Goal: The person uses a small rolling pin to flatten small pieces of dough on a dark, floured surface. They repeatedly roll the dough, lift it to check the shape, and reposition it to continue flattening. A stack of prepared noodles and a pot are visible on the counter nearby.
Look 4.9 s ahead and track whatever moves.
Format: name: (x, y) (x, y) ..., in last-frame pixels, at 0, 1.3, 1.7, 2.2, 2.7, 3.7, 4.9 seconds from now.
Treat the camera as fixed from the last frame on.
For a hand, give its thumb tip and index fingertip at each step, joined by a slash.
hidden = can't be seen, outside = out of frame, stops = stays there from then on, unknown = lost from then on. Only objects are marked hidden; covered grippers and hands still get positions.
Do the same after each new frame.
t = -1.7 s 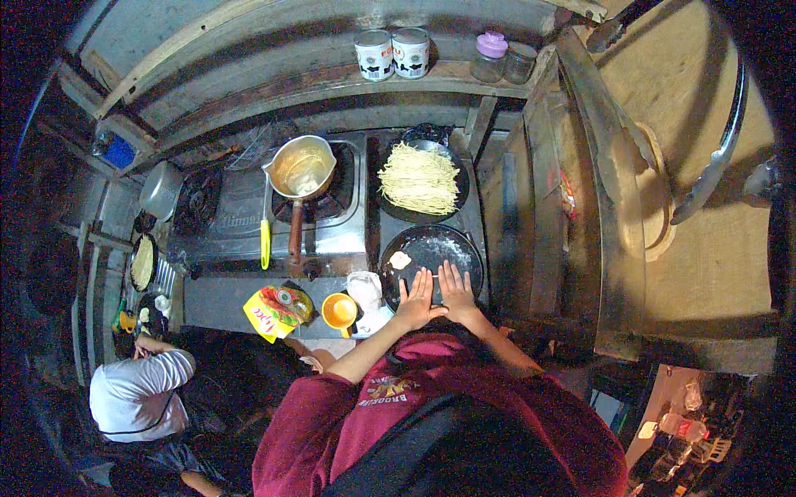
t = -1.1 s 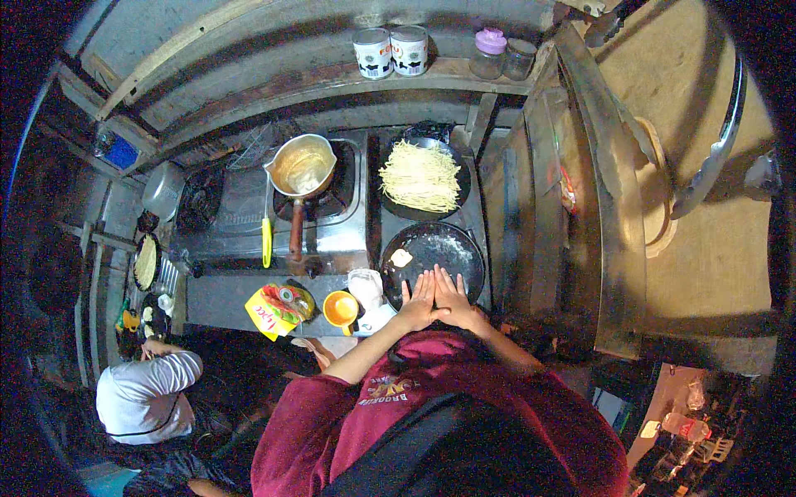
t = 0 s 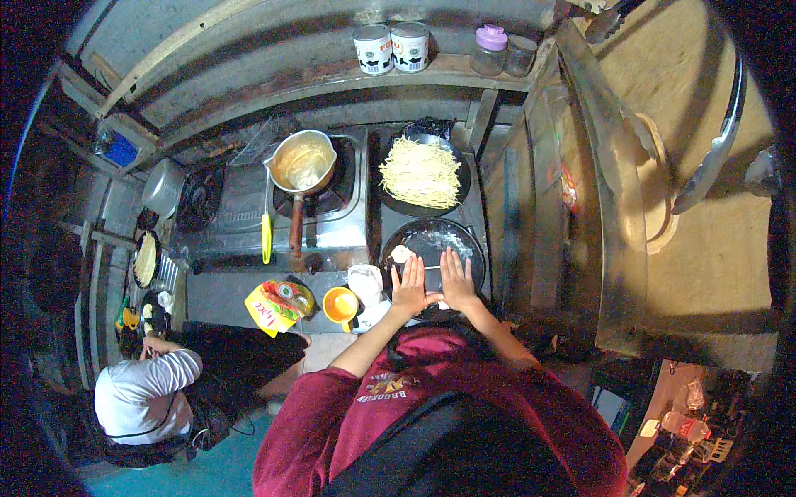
thin rolled dough strand: (432, 267) (433, 269) (434, 268) (431, 271) (430, 272) (432, 271) (424, 208)
left hand: (444, 299)/(418, 260) (441, 303)/(421, 264) (436, 304)/(417, 264) (432, 305)/(409, 269) (429, 304)/(402, 271) (432, 306)/(415, 270) (398, 210)/(402, 204)
right hand: (436, 292)/(446, 253) (435, 299)/(446, 258) (432, 298)/(453, 256) (433, 302)/(457, 261) (434, 301)/(460, 260) (437, 300)/(454, 260) (449, 212)/(450, 210)

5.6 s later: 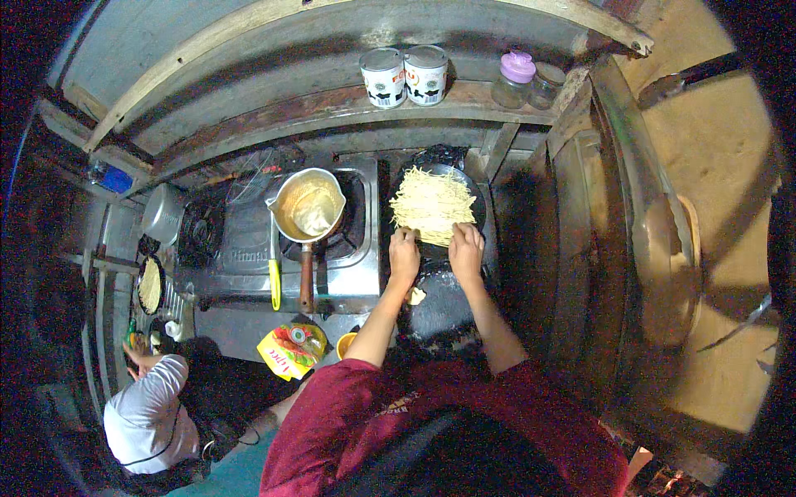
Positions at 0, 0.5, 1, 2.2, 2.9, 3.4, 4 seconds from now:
left hand: (413, 243)/(415, 235) (422, 298)/(421, 290) (424, 299)/(423, 289) (425, 296)/(424, 293) (460, 335)/(439, 299) (462, 338)/(443, 301) (466, 345)/(441, 307)
right hand: (454, 240)/(454, 228) (428, 294)/(430, 293) (447, 314)/(447, 313) (442, 313)/(441, 311) (442, 321)/(439, 296) (443, 325)/(442, 300) (448, 331)/(449, 304)

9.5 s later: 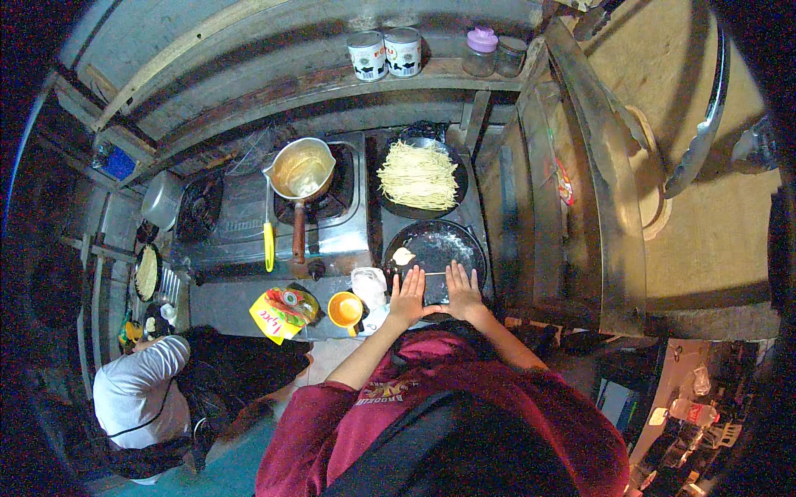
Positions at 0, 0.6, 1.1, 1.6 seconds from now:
right hand: (436, 307)/(451, 264) (432, 305)/(435, 271) (437, 307)/(440, 266) (433, 296)/(447, 254)

